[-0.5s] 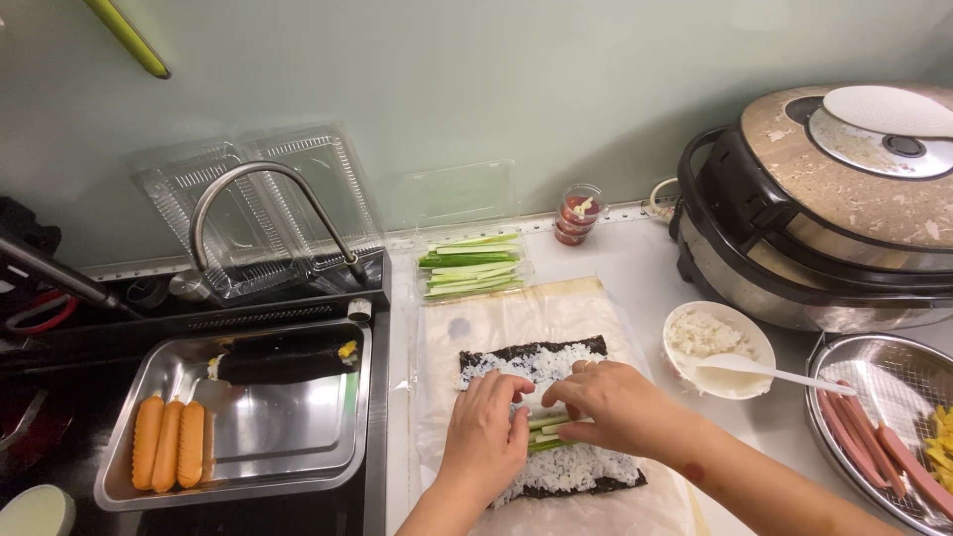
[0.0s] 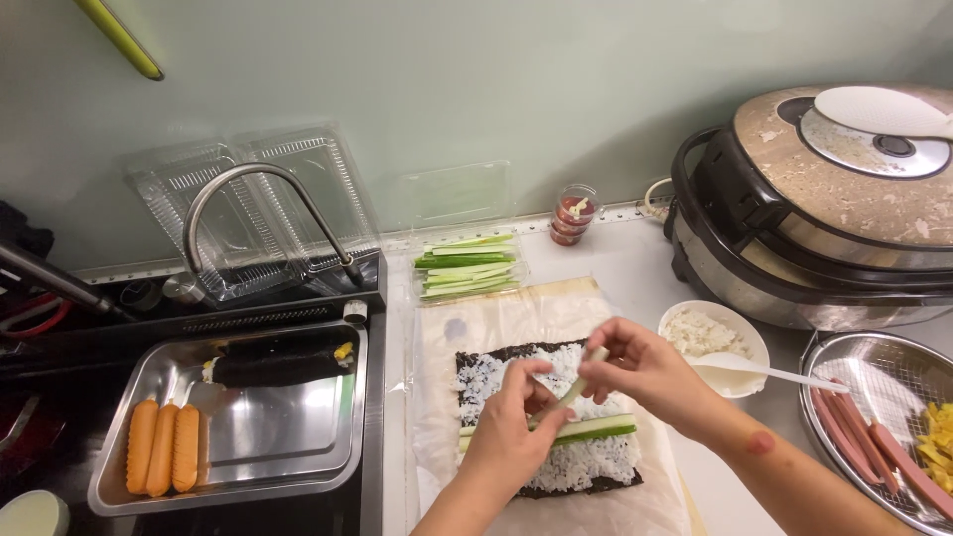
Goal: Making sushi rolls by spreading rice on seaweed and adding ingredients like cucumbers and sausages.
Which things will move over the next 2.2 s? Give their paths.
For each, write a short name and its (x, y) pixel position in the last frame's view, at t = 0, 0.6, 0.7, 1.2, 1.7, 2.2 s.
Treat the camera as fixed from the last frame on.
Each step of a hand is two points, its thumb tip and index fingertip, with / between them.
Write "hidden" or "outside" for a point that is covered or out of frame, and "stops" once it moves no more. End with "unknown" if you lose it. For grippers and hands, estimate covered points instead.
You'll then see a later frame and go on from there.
pale green cucumber strip: (575, 389) (583, 424) (584, 424) (588, 425) (577, 417) (577, 417)
left hand: (573, 414)/(546, 370) (563, 438)/(559, 421) (563, 438)/(559, 421) (562, 427)/(564, 416) (442, 388)/(447, 373) (439, 417)/(447, 407)
right hand: (586, 371)/(584, 357) (613, 421)/(605, 407) (616, 419)/(607, 406) (615, 413)/(601, 400) (514, 269)/(502, 268) (499, 273)/(501, 266)

